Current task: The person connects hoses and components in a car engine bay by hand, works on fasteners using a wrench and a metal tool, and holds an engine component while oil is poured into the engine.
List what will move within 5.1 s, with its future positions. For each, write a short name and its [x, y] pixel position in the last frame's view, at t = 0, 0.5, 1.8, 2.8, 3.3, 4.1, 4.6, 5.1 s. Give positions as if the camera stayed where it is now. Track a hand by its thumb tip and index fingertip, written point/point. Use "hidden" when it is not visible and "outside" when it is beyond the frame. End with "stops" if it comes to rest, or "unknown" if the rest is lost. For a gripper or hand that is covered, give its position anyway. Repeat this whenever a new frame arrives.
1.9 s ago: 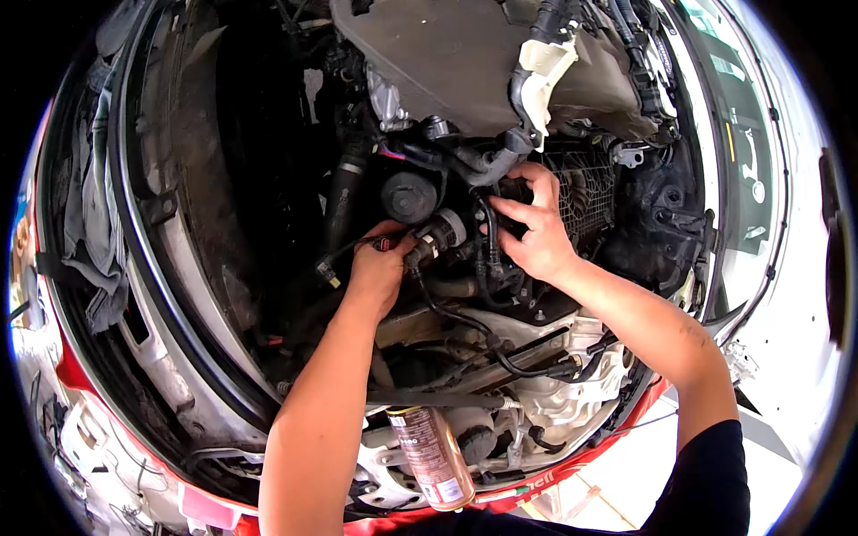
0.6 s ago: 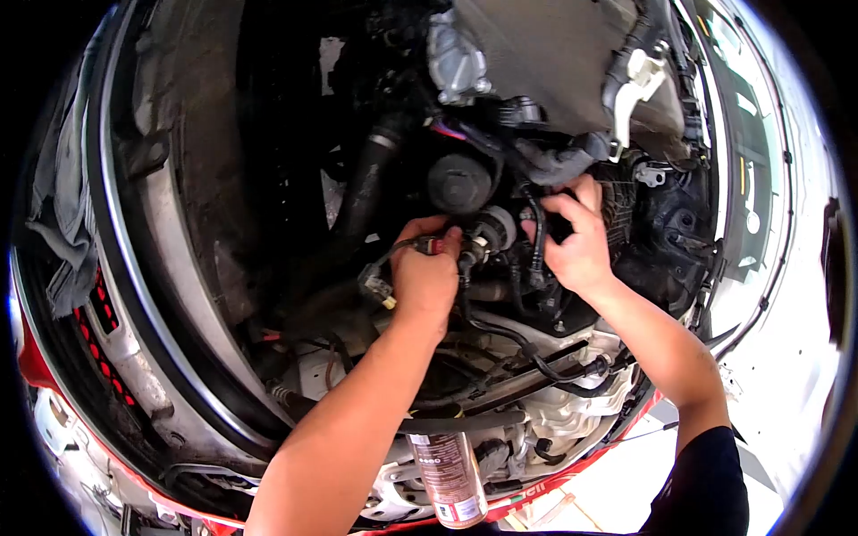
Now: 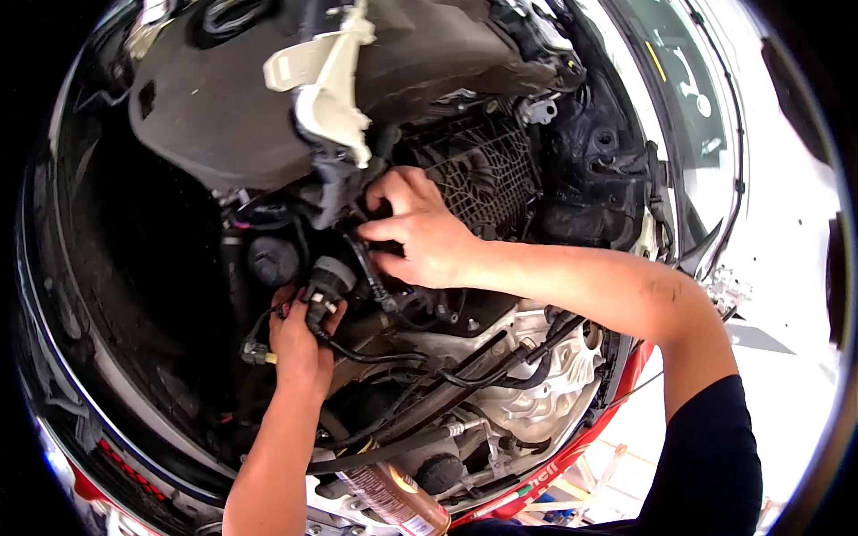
black wiring harness with white bracket: [326, 78] [326, 78] [326, 78] [326, 78] [326, 78] [501, 62] [475, 157] [471, 157]
right hand: [382, 260]/[366, 235] [382, 262]/[372, 244] [389, 270]/[377, 249] [383, 263]/[371, 243] [388, 262]/[381, 244] outside [547, 114]/[562, 115] [393, 259]/[381, 238]

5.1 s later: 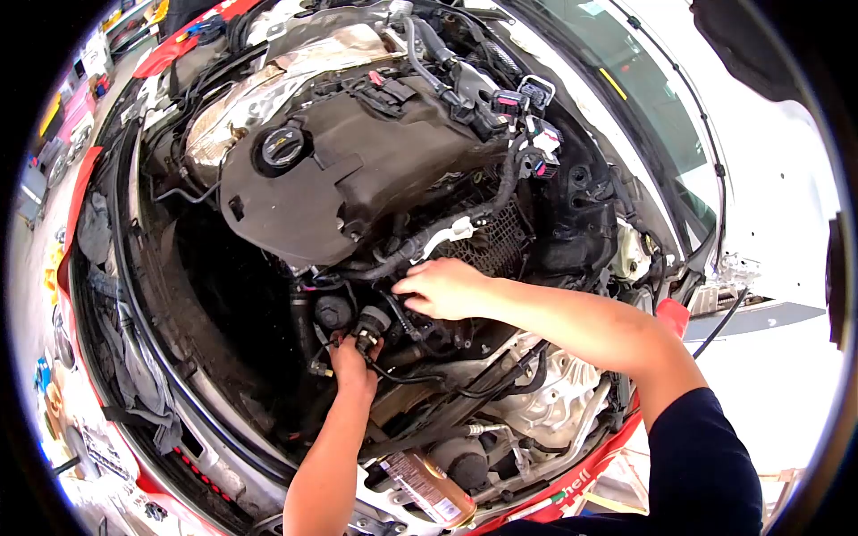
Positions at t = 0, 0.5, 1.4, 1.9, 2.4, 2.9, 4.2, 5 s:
black hose with round valve: [409, 381] [407, 380] [382, 370] [421, 379] [422, 378] [418, 376] [425, 377] [448, 388]
left hand: [352, 333]/[355, 322] [350, 333]/[353, 323] [434, 317]/[423, 329] [425, 323]/[391, 329] [422, 324]/[395, 328] [423, 326]/[387, 326] [414, 326]/[418, 347] [520, 374]/[511, 358]
right hand: [412, 303]/[403, 290] [409, 309]/[407, 301] [580, 317]/[588, 288] [579, 317]/[585, 297] [580, 316]/[587, 298] [578, 315]/[584, 298] [573, 316]/[578, 297] [576, 316]/[579, 292]

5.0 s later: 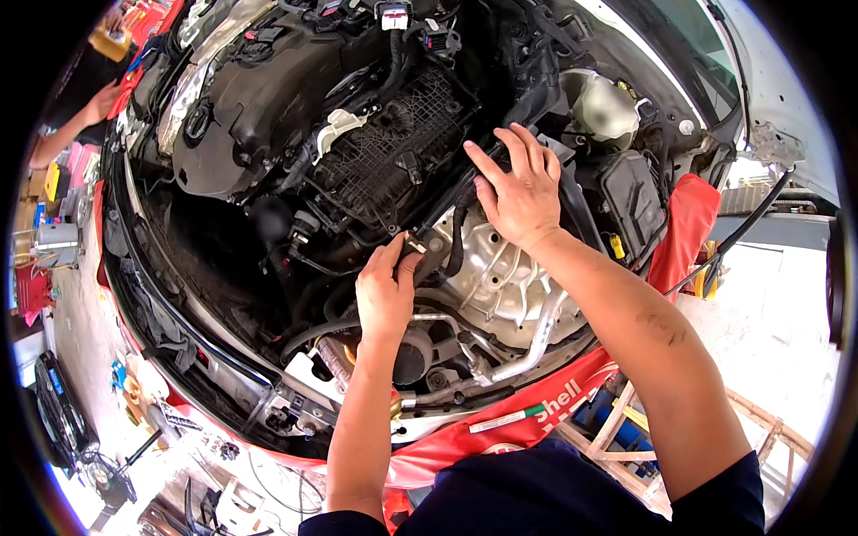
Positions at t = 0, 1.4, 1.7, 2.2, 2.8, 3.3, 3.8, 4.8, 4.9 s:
black hose with round valve: [335, 272] [341, 244] [340, 239] [341, 235] [344, 235] [338, 260] [348, 270] hidden hidden
left hand: [413, 253]/[402, 236] [430, 249]/[417, 231] [434, 258]/[421, 242] [437, 250]/[427, 232] [440, 238]/[424, 206] [300, 256]/[294, 251] [299, 230]/[309, 234] [343, 524]/[328, 520] outside
right hand: [484, 179]/[472, 148] [462, 216]/[464, 193] [465, 207]/[474, 195] [462, 210]/[470, 197] [464, 210]/[463, 198] [453, 219]/[461, 195] [462, 208]/[457, 190] [462, 187]/[446, 173] [464, 181]/[439, 164]

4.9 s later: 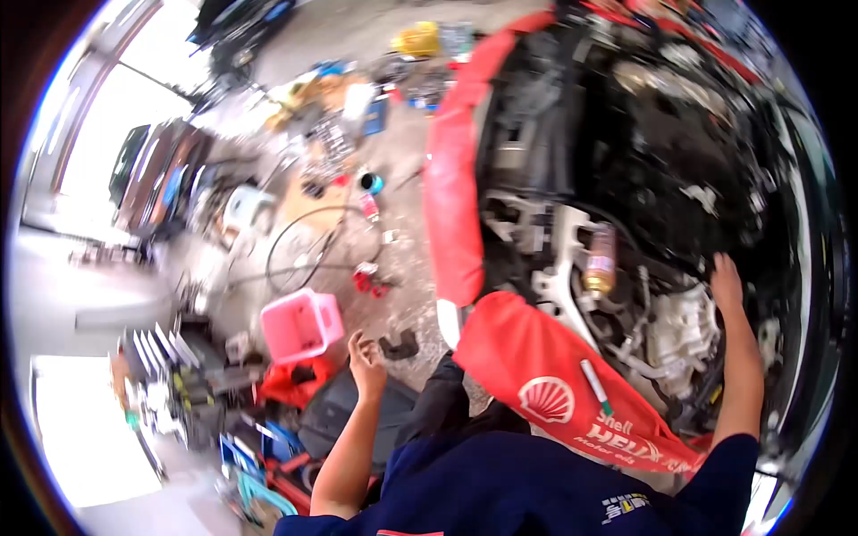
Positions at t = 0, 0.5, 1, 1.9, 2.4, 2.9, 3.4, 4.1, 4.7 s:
silver offset ring wrench: hidden hidden hidden hidden hidden hidden [460, 91] [462, 95] [427, 60]
left hand: [370, 345]/[361, 334] [325, 444]/[326, 445] [288, 368]/[290, 368] [315, 127]/[317, 129] [385, 78]/[385, 81] [388, 88]/[388, 90] [414, 93]/[413, 96] [449, 103]/[448, 104] [412, 74]/[413, 76]
right hand: [716, 273]/[717, 254] [639, 297]/[653, 284] [385, 283]/[389, 269] [445, 65]/[452, 54] [477, 56]/[488, 42] [482, 66]/[496, 52] [472, 40]/[488, 34] [476, 63]/[493, 59] [459, 55]/[478, 50]

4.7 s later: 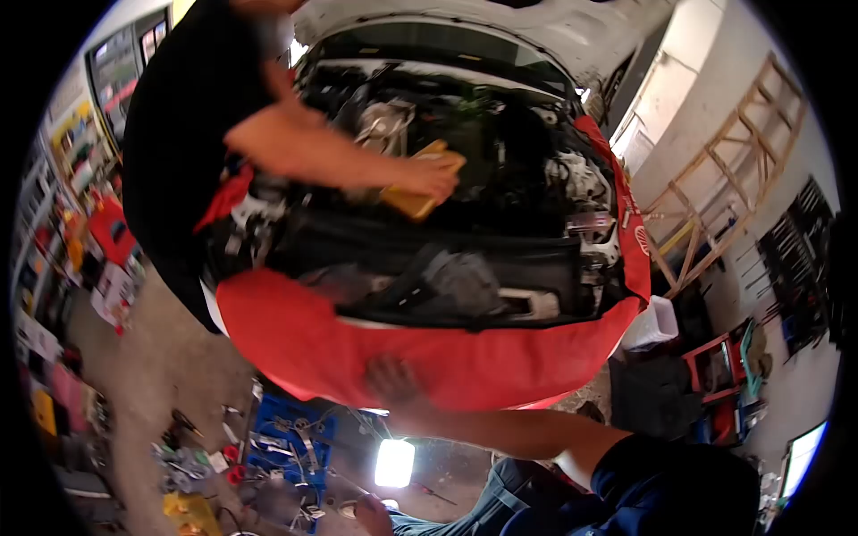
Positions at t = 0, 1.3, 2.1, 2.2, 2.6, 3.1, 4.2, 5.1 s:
silver offset ring wrench: [345, 485] [599, 163] [509, 162] [507, 161] [511, 166] [505, 164] [503, 165] [527, 164]
left hand: [374, 505]/[371, 505] [506, 257]/[497, 267] [512, 253]/[498, 270] [512, 253]/[498, 270] [512, 254]/[497, 272] [511, 256]/[498, 275] [511, 257]/[497, 274] [530, 190]/[520, 191]
right hand: [374, 416]/[370, 379] [602, 158]/[602, 165] [510, 158]/[512, 164] [508, 157]/[511, 164] [510, 162]/[512, 168] [504, 157]/[507, 165] [504, 160]/[505, 165] [524, 164]/[523, 169]

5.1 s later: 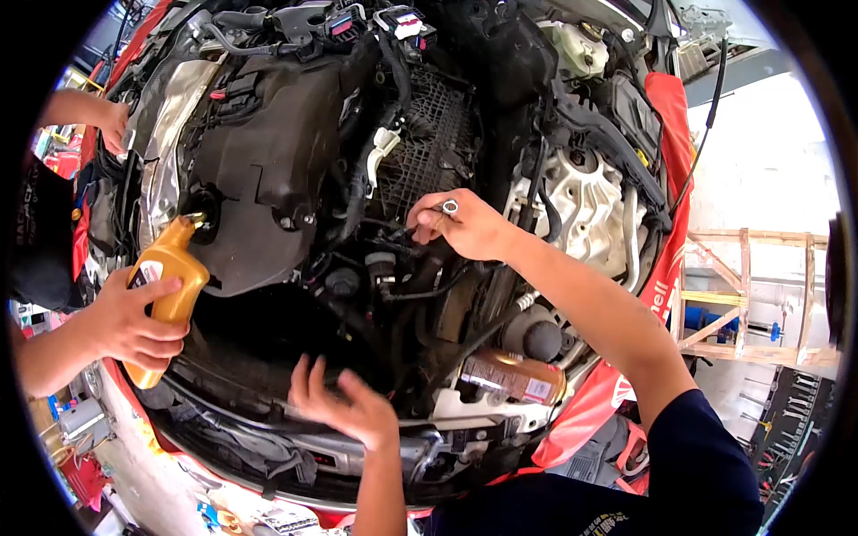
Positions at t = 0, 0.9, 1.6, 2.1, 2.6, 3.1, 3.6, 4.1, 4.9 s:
silver offset ring wrench: [429, 218] [413, 220] [382, 202] [333, 193] [416, 218] [426, 230] [438, 227] [475, 282] [361, 269]
left hand: [343, 370]/[320, 362] [387, 257]/[371, 245] [390, 254]/[366, 242] [384, 252]/[362, 245] [393, 246]/[361, 234] [401, 240]/[373, 233] [399, 251]/[369, 230] [375, 249]/[359, 238] [357, 253]/[364, 240]
right hand: [420, 217]/[416, 226] [406, 221]/[402, 224] [376, 196]/[381, 210] [336, 202]/[350, 204] [411, 218]/[405, 223] [430, 225]/[420, 228] [450, 220]/[438, 226] [480, 285]/[468, 284] [362, 291]/[363, 269]

